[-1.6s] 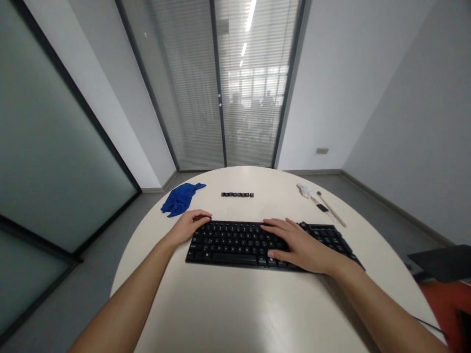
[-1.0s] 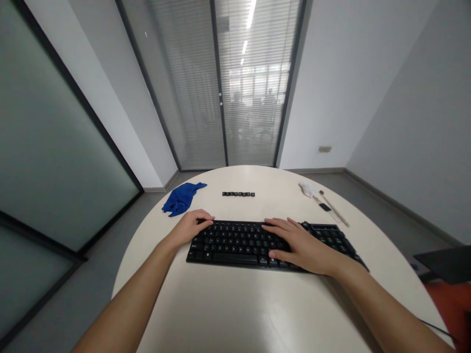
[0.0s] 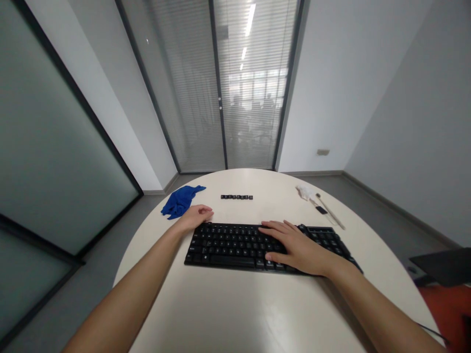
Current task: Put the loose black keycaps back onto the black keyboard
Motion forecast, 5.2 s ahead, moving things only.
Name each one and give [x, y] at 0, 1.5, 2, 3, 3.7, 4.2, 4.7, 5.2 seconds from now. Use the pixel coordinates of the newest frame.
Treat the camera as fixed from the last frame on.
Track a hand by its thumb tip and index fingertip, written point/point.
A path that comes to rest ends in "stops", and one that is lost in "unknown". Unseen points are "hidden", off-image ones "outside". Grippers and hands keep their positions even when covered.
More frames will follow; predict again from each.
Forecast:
black keycap: [223, 197] [216, 219] [216, 222] hidden hidden hidden hidden hidden
black keycap: [227, 197] [227, 197] [227, 197] [227, 197] [227, 197] [227, 196] [225, 204] [222, 219]
left hand: [215, 213]/[212, 212] [220, 221]/[223, 219] [221, 223]/[223, 222] [220, 228]/[225, 228] [221, 203]/[222, 196] [227, 200]/[227, 196] [225, 205]/[226, 204] [226, 219]/[228, 218]

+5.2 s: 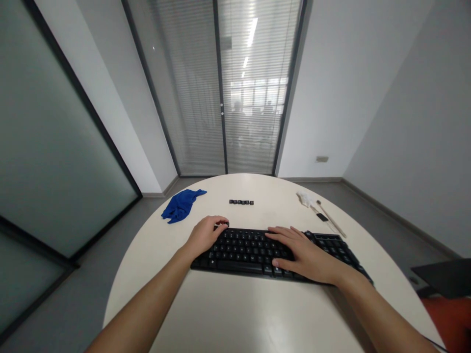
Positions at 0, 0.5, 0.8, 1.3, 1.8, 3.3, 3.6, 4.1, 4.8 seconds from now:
black keycap: [231, 202] [231, 202] [231, 202] [231, 202] [231, 202] [221, 211] [227, 218] [228, 228] [229, 229]
left hand: [226, 225]/[229, 223] [225, 227]/[228, 225] [225, 228]/[228, 227] [228, 233]/[231, 232] [229, 226]/[227, 234] [226, 214]/[228, 212] [229, 224]/[233, 217] [234, 231]/[234, 228] [234, 228]/[235, 228]

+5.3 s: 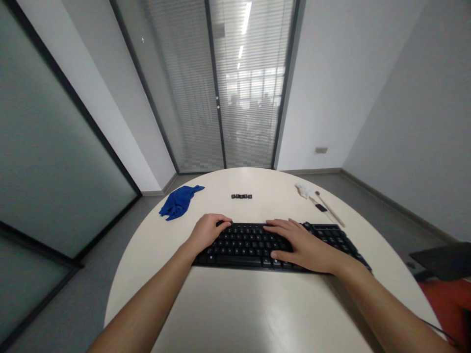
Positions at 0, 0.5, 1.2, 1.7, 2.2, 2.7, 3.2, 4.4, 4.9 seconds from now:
black keycap: [250, 197] [250, 197] [250, 197] [250, 197] [255, 203] [263, 214] [266, 222] [264, 224] hidden
left hand: [230, 223]/[232, 222] [229, 224]/[232, 224] [229, 230]/[233, 232] [229, 235]/[233, 228] [235, 237]/[236, 223] [236, 239]/[237, 220] stops

